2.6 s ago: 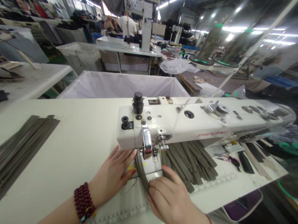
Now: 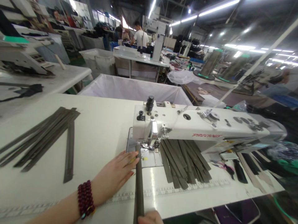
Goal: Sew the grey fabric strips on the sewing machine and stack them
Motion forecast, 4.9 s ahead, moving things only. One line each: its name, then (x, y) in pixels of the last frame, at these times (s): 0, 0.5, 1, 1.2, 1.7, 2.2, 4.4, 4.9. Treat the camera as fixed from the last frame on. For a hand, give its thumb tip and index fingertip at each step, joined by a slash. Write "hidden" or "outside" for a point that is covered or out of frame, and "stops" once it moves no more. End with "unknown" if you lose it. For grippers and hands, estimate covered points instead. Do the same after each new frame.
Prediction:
grey fabric strip: (139, 184) (141, 182) (142, 179) (144, 173) (142, 161) (140, 154) hidden hidden
left hand: (131, 170)/(141, 161) (133, 164)/(140, 153) (134, 165)/(140, 152) (135, 163)/(140, 150) (135, 161)/(140, 149) (136, 160)/(140, 148) (131, 167)/(137, 153) (136, 167)/(141, 151)

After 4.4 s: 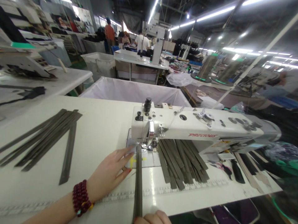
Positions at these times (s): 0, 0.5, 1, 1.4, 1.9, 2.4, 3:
grey fabric strip: (138, 184) (140, 181) (142, 177) (144, 165) (142, 155) (140, 151) (134, 145)
left hand: (130, 167)/(136, 153) (135, 167)/(140, 152) (135, 163)/(140, 150) (136, 161)/(140, 148) (136, 160)/(140, 147) (135, 159)/(140, 149) (133, 145)/(138, 147)

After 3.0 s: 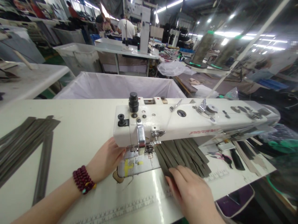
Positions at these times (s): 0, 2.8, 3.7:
grey fabric strip: (127, 151) (52, 158) (52, 158)
grey fabric strip: hidden (139, 185) (136, 163)
left hand: (126, 150)/(132, 150) (130, 167)/(135, 153) (132, 163)/(135, 150)

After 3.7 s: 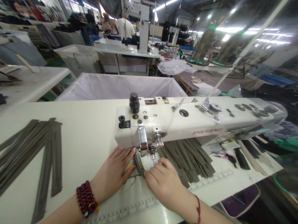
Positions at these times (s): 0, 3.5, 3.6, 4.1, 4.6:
grey fabric strip: hidden (140, 186) (140, 185) (139, 170) (137, 158)
left hand: (134, 164)/(137, 151) (134, 171)/(137, 155) (134, 170)/(138, 154) stops
right hand: (149, 174)/(146, 176) (153, 214)/(152, 222) (152, 214)/(151, 215) (148, 184)/(147, 186) (143, 165)/(145, 170)

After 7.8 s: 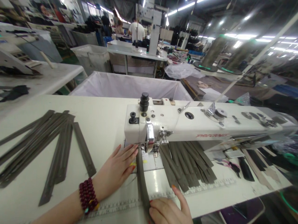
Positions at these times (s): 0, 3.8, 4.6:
grey fabric strip: hidden (142, 183) (141, 161)
right hand: (156, 209)/(149, 211) (157, 210)/(152, 217) (150, 172)/(147, 173)

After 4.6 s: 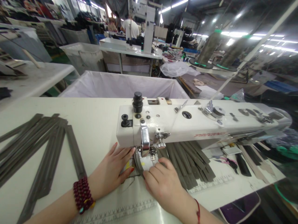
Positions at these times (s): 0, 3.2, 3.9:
grey fabric strip: (138, 164) (87, 150) (87, 150)
grey fabric strip: hidden (140, 187) (138, 165)

